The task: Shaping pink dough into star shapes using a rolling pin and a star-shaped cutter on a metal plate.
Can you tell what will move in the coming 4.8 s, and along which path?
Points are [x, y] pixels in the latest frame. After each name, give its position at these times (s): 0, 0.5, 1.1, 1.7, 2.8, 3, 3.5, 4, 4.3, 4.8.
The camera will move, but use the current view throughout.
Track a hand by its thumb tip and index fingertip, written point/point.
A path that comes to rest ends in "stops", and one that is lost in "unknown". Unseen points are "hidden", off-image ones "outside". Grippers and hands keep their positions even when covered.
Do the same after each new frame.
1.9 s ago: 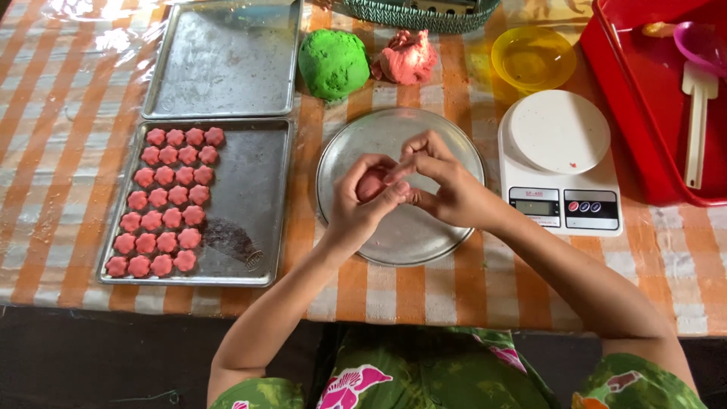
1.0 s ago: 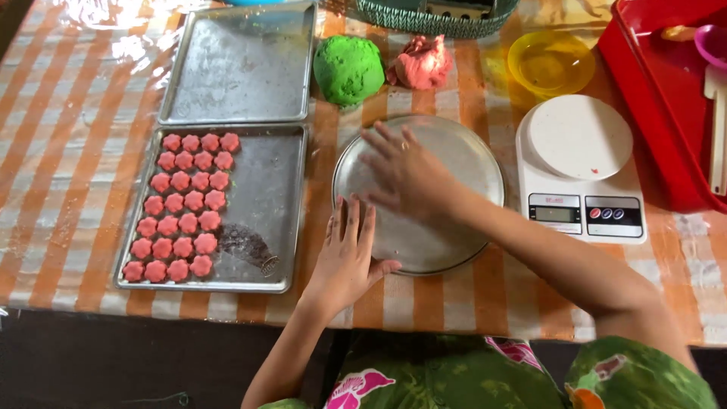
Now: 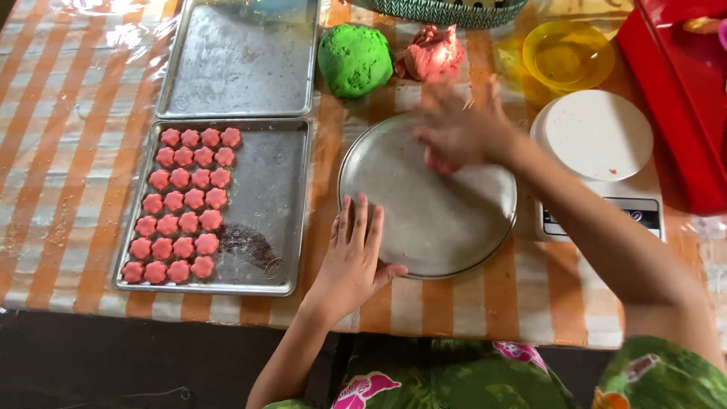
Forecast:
small smooth piece of pink dough: [440, 160] [430, 173] [415, 194] hidden hidden [437, 239] [447, 190] [436, 191] [430, 192] [418, 193]
right hand: [421, 154]/[409, 132] [361, 225]/[345, 172] [375, 283]/[341, 219] [397, 274]/[379, 219] [383, 270]/[359, 233] [453, 247]/[423, 221] [443, 189]/[431, 148] [381, 198]/[364, 162] [381, 192]/[369, 165] [412, 209]/[397, 183]

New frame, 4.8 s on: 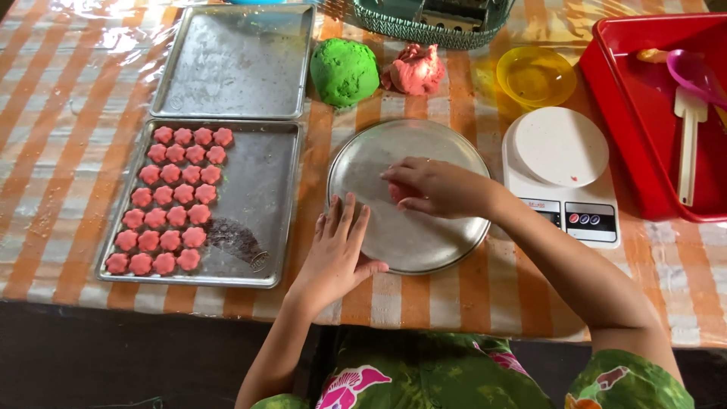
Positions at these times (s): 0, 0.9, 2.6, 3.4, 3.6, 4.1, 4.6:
steel rolling pin: hidden hidden hidden [679, 50] [444, 129] [411, 171] [412, 193]
left hand: [390, 268]/[367, 210] [392, 269]/[367, 210] [385, 266]/[362, 206] [383, 263]/[358, 197] [392, 203]/[366, 135] [374, 181]/[368, 154] [357, 216]/[368, 191]
right hand: [397, 206]/[384, 183] [357, 207]/[348, 166] [681, 91]/[694, 108] [656, 121]/[662, 94] [513, 159]/[520, 135] [446, 176]/[463, 171] [442, 231]/[447, 178]

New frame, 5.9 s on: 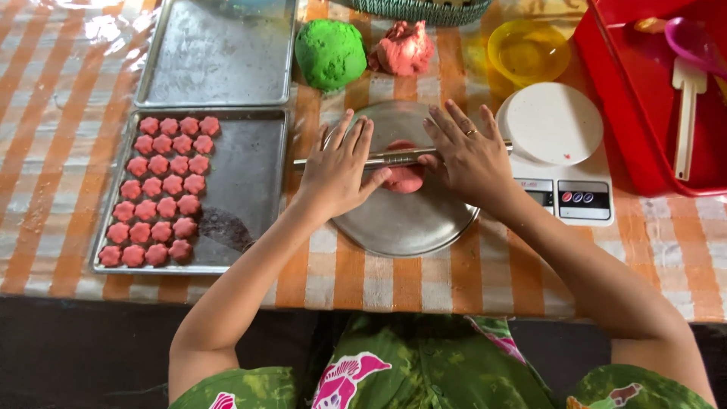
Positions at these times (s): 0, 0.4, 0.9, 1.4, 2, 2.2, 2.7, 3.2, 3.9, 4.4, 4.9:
small smooth piece of pink dough: [401, 167] [402, 171] [402, 174] [403, 175] [402, 175] [403, 175] [403, 174] [403, 175] [402, 179] [402, 184] [400, 191]
steel rolling pin: [402, 157] [404, 171] [405, 192] [401, 168] [399, 146] [400, 158] [401, 186] [400, 182] [397, 144] [399, 169] [401, 187]
round metal plate: [400, 178] [400, 178] [400, 178] [400, 178] [400, 178] [400, 178] [400, 178] [400, 178] [400, 178] [400, 186] [401, 193]
left hand: [391, 172]/[369, 125] [394, 244]/[370, 159] [397, 283]/[376, 193] [399, 213]/[371, 149] [385, 128]/[371, 94] [388, 152]/[373, 110] [395, 247]/[375, 172] [412, 238]/[376, 167] [384, 110]/[377, 75] [388, 161]/[378, 138] [392, 221]/[377, 160]
right hand: [418, 159]/[425, 125] [423, 197]/[431, 146] [433, 242]/[436, 186] [417, 149]/[417, 109] [409, 103]/[421, 61] [411, 133]/[419, 91] [422, 203]/[423, 159] [416, 177]/[418, 147] [408, 92]/[418, 57] [409, 151]/[411, 128] [407, 200]/[416, 154]

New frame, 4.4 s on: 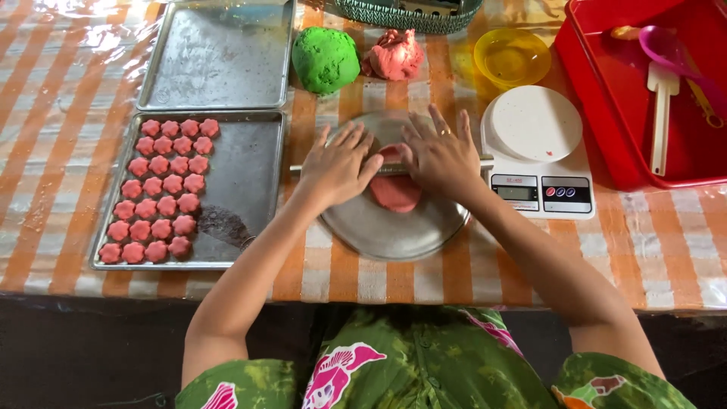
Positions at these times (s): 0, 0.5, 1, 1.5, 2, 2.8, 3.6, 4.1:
small smooth piece of pink dough: [395, 182] [393, 187] [396, 198] [398, 194] [399, 196] [398, 184] [399, 180] [400, 178]
steel rolling pin: [392, 168] [394, 185] [396, 212] [399, 227] [398, 205] [393, 152] [398, 178] [401, 203]
round metal plate: [393, 185] [394, 191] [394, 204] [396, 200] [394, 199] [394, 185] [398, 181] [398, 181]
left hand: [382, 160]/[372, 140] [385, 218]/[371, 159] [389, 288]/[372, 199] [388, 277]/[377, 225] [405, 243]/[376, 181] [378, 101]/[373, 75] [399, 203]/[385, 147] [399, 272]/[391, 200]
right hand: [401, 151]/[403, 130] [400, 197]/[408, 154] [417, 291]/[417, 194] [413, 281]/[421, 226] [422, 211]/[416, 174] [407, 102]/[413, 62] [412, 165]/[415, 134] [428, 261]/[427, 184]

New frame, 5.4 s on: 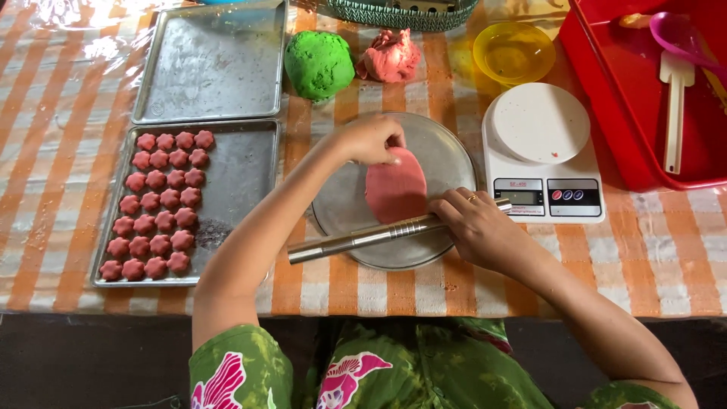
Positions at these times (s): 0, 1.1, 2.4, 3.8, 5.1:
small smooth piece of pink dough: [395, 186] [397, 151] [394, 174] [396, 164] [396, 162]
steel rolling pin: [400, 229] [405, 232] [410, 197] [401, 130] [403, 175]
round metal plate: [394, 190] [394, 190] [394, 190] [397, 171] [394, 171]
left hand: [399, 163]/[399, 153] [384, 196]/[402, 164] [388, 215]/[367, 174] [340, 60]/[349, 61] [380, 184]/[364, 151]
right hand: [444, 225]/[435, 216] [452, 230]/[439, 214] [446, 208]/[440, 189] [428, 41]/[440, 17] [426, 155]/[429, 113]

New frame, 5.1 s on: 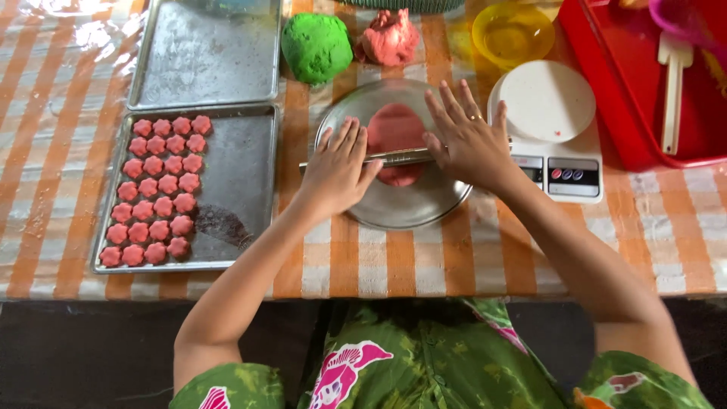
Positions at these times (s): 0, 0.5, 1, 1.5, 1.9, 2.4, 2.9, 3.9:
small smooth piece of pink dough: [396, 144] [396, 126] [397, 128] [398, 130] [397, 127] [398, 128] [397, 128] [400, 140]
steel rolling pin: [403, 157] [399, 109] [398, 89] [399, 106] [403, 127] [406, 153] [409, 175] [651, 31]
round metal plate: [394, 153] [395, 132] [400, 137] [398, 139] stops
left hand: [380, 166]/[364, 133] [357, 64]/[351, 26] outside [362, 57]/[367, 42] [374, 110]/[364, 93] [375, 188]/[363, 142] [379, 219]/[369, 172] [431, 149]/[410, 93]
right hand: [426, 137]/[428, 94] [423, 53]/outside outside [426, 39]/[434, 20] [421, 93]/[431, 55] [427, 165]/[431, 123] [445, 187]/[432, 162] [663, 86]/[666, 63]

